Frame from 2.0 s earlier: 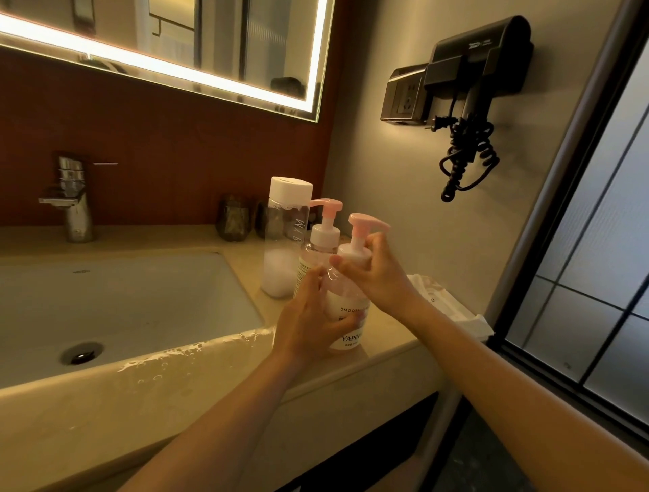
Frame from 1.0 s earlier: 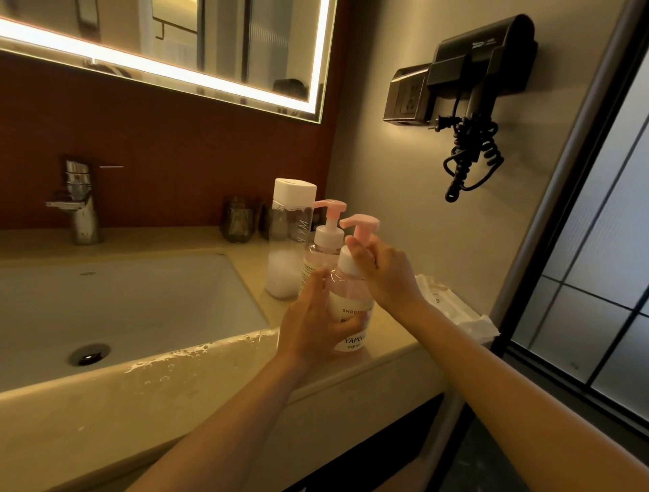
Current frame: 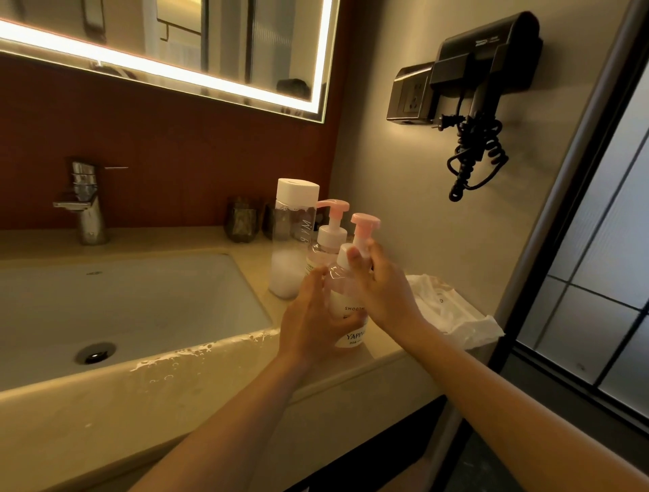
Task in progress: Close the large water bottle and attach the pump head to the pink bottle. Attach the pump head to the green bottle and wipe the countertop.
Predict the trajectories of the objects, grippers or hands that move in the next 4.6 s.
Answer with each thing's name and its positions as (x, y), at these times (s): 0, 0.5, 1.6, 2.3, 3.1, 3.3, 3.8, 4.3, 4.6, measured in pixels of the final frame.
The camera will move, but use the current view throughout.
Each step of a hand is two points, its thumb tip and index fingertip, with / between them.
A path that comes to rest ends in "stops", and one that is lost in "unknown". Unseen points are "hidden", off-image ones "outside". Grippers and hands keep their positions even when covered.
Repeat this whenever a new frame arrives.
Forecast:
left hand: (367, 310)/(331, 266) (366, 309)/(331, 267) (362, 311)/(325, 263) (343, 300)/(306, 253) outside outside unknown
right hand: (348, 249)/(353, 236) (342, 235)/(351, 223) (339, 238)/(347, 233) (367, 225)/(384, 213) outside outside outside outside outside

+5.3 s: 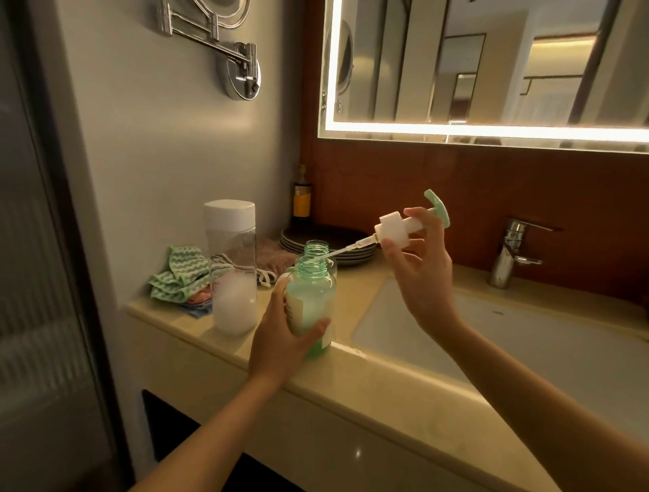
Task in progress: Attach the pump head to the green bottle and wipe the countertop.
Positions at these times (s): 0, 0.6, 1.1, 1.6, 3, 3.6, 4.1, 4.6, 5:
green and white pump head: (396, 229) (327, 237) (311, 249) stops
right hand: (386, 236)/(404, 211) (312, 253)/(311, 216) (295, 273)/(292, 240) (282, 260)/(299, 248) (283, 252)/(314, 244) (296, 254)/(307, 246) (303, 253)/(314, 249) (312, 250)/(309, 250) (288, 262)/(320, 250)

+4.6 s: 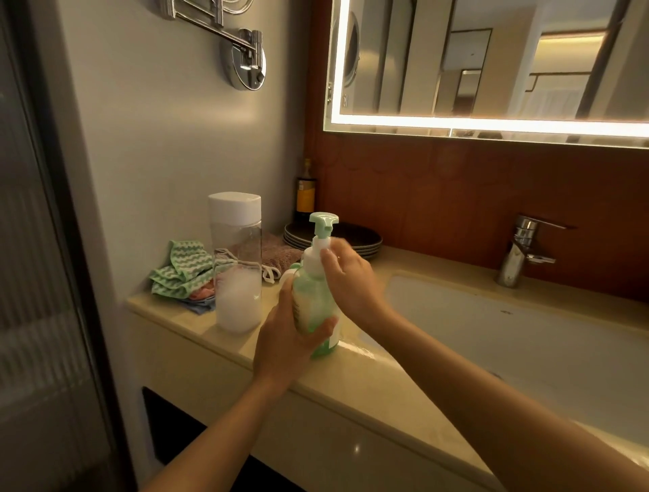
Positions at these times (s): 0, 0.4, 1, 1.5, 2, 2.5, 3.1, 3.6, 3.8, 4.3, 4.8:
green soap bottle: (315, 306) (315, 308) (317, 307) (315, 308) (315, 307) (315, 308) (333, 314) (363, 313) (379, 288) (353, 277) (353, 281)
green and white pump head: (320, 244) (322, 245) (322, 244) (321, 245) (318, 245) (318, 245) (337, 251) (370, 250) (387, 231) (358, 228) (357, 211)
left hand: (338, 315)/(293, 270) (338, 315)/(291, 269) (338, 317)/(293, 270) (335, 317)/(292, 269) (337, 316)/(291, 268) (339, 318)/(293, 269) (348, 338)/(313, 274) (291, 302)/(282, 286) (292, 306)/(286, 287) (281, 315)/(285, 291) (275, 306)/(278, 295)
right hand: (321, 245)/(318, 245) (297, 257)/(330, 246) (312, 247)/(321, 249) (305, 254)/(321, 244) (304, 261)/(321, 243) (307, 251)/(320, 242) (310, 271)/(346, 241) (344, 297)/(370, 263) (361, 270)/(389, 246) (337, 262)/(362, 235) (364, 266)/(383, 245)

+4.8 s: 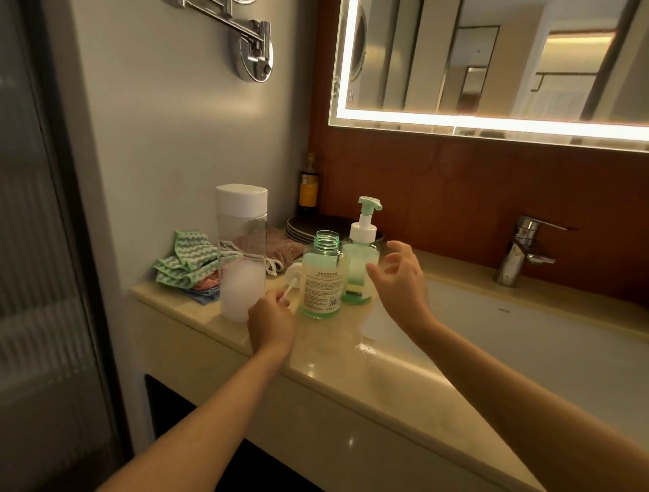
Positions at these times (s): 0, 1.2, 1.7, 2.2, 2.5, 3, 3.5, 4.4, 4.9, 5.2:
green soap bottle: (323, 278) (323, 278) (321, 272) (326, 274) (330, 283) (333, 290) stops
green and white pump head: (295, 275) (341, 158) (363, 174) (349, 207) (345, 213) (337, 232) stops
left hand: (278, 296)/(281, 286) (275, 250)/(281, 239) (333, 265)/(302, 242) (342, 287)/(301, 248) (347, 292)/(314, 256) (348, 298)/(321, 259) (351, 299)/(325, 261) (353, 298)/(326, 258) (351, 297)/(326, 260) (353, 296)/(323, 255)
right hand: (368, 260)/(387, 239) (319, 175)/(321, 184) (340, 191)/(344, 196) (326, 220)/(345, 202) (325, 224)/(338, 211) (323, 230)/(325, 224) (339, 226)/(336, 227) (328, 234)/(339, 229) (326, 233)/(335, 234) (313, 234)/(345, 223)

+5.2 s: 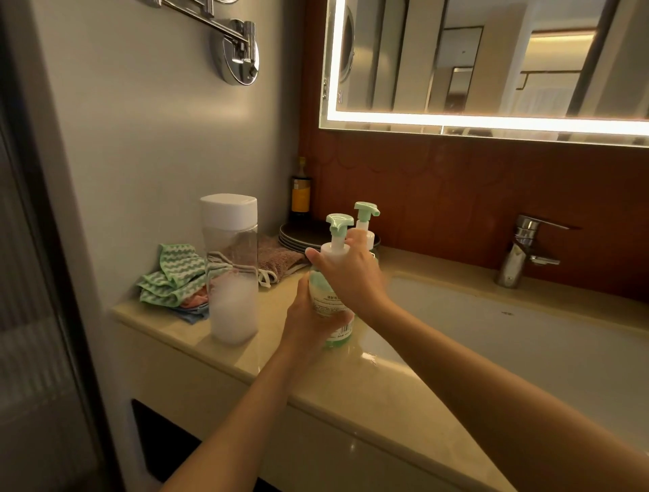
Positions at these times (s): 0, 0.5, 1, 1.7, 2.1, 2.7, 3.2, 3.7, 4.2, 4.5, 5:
green soap bottle: (371, 260) (371, 260) (371, 260) (347, 278) (320, 268) (314, 266) hidden hidden hidden hidden hidden
green and white pump head: (363, 225) (363, 225) (363, 225) (354, 227) (325, 219) (317, 221) hidden hidden hidden hidden hidden
green soap bottle: (331, 303) (329, 303) (331, 302) (293, 285) (282, 281) (290, 277) (290, 277) hidden hidden hidden hidden
green and white pump head: (337, 243) (335, 242) (337, 242) (295, 233) (283, 230) (284, 226) (284, 226) hidden hidden hidden hidden
left hand: (353, 311)/(319, 268) (351, 310)/(321, 271) (352, 311)/(324, 273) (315, 290)/(259, 260) (295, 294)/(254, 266) (338, 287)/(318, 243) outside outside outside outside outside
right hand: (308, 248)/(341, 234) (319, 241)/(328, 240) (324, 240)/(333, 243) (360, 257)/(363, 252) (331, 253)/(319, 252) (379, 258)/(362, 273) outside unknown

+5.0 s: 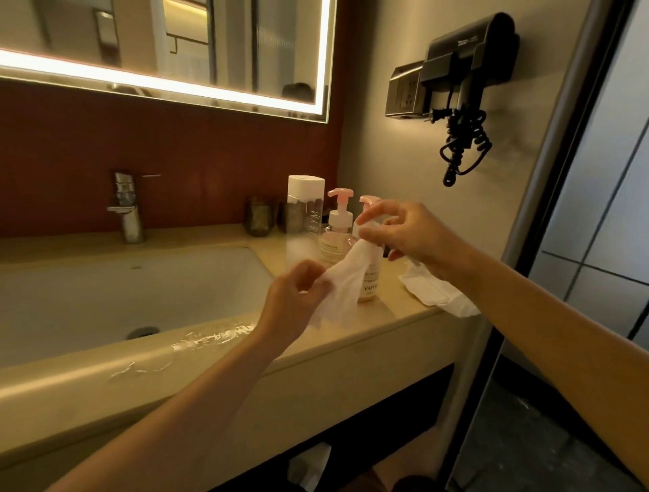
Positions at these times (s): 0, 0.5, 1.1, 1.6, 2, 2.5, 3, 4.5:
white wet wipe: (345, 279) (274, 301) (260, 310) (252, 312) (245, 301) (247, 305) (249, 310) (286, 335)
left hand: (333, 278)/(333, 277) (246, 296)/(253, 308) (267, 286)/(275, 283) (247, 272)/(266, 293) (237, 268)/(262, 279) (233, 284)/(237, 256) (237, 286)/(248, 251) (271, 287)/(270, 282)
right hand: (354, 229)/(355, 222) (299, 274)/(304, 269) (265, 281)/(261, 253) (267, 285)/(256, 243) (257, 289)/(250, 241) (266, 284)/(246, 262) (282, 257)/(281, 257) (314, 296)/(317, 287)

